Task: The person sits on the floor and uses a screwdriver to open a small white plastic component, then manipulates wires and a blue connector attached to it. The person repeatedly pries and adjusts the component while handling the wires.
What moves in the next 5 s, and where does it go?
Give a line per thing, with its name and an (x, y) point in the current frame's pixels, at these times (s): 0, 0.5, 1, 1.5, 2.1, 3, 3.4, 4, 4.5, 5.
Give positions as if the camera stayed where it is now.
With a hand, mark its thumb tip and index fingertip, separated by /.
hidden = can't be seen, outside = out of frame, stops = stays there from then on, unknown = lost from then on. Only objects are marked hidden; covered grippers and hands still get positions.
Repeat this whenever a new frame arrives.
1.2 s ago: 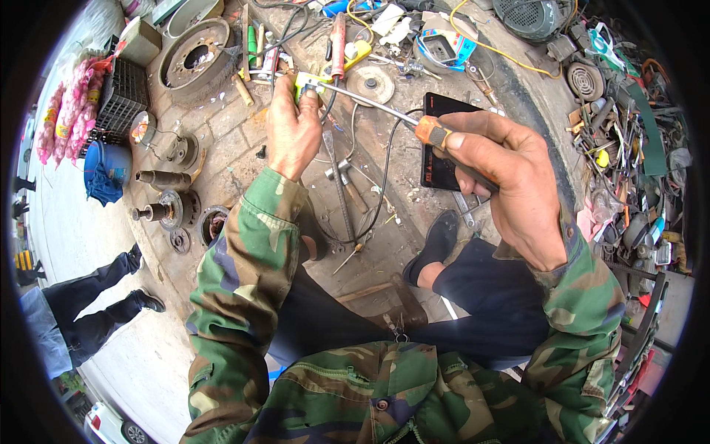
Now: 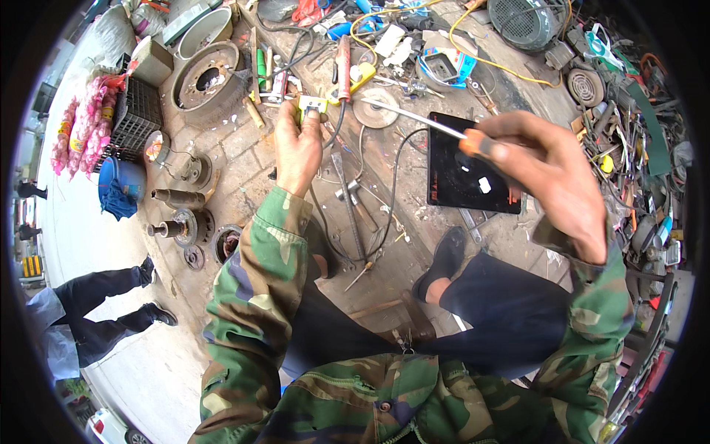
orange-handled screwdriver: (470, 140) hidden hidden hidden hidden (486, 262) stops
yellow and white plug with black cord: (312, 107) (357, 101) (368, 102) (404, 125) (402, 131) (401, 137) (359, 114) (373, 116) (382, 118) (381, 118)
left hand: (317, 112)/(315, 104) (359, 118)/(355, 95) (368, 114)/(367, 98) (402, 140)/(401, 119) (393, 147)/(395, 141) (397, 145)/(398, 145) (353, 124)/(358, 125) (368, 126)/(371, 125) (378, 127)/(380, 129) (376, 129)/(378, 127)
right hand: (502, 147)/(489, 137) (534, 251)/(531, 250) (508, 267)/(514, 270) (421, 127)/(419, 103) (405, 122)/(399, 113) (404, 130)/(401, 125) (424, 211)/(434, 201) (459, 177)/(463, 174) (465, 173)/(469, 164) (466, 174)/(472, 166)

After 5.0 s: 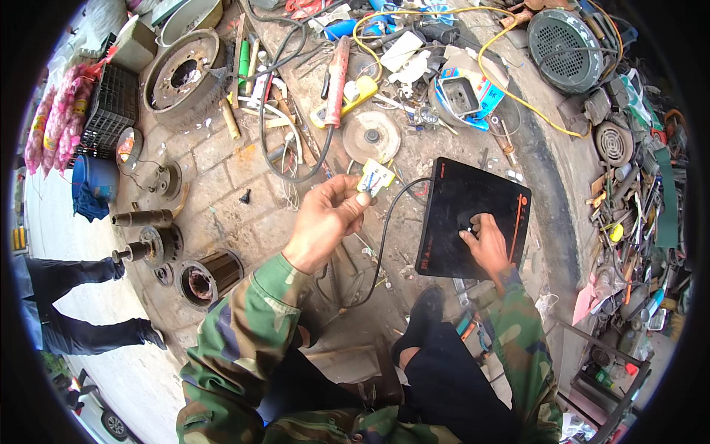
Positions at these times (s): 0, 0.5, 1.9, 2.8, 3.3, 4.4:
yellow and white plug with black cord: (375, 178) (375, 177) (390, 183) (391, 183) (391, 183) (385, 184)
small white cord clamp: (470, 230) hidden (390, 199) (387, 199) (385, 200) hidden
left hand: (366, 196)/(369, 189) (367, 194)/(369, 188) (385, 201)/(385, 197) (383, 205)/(384, 197) (384, 206)/(384, 199) (382, 197)/(381, 202)
right hand: (466, 233)/(474, 223) (472, 230)/(474, 226) (398, 207)/(396, 187) (401, 203)/(397, 192) (399, 204)/(393, 193) (394, 205)/(393, 190)

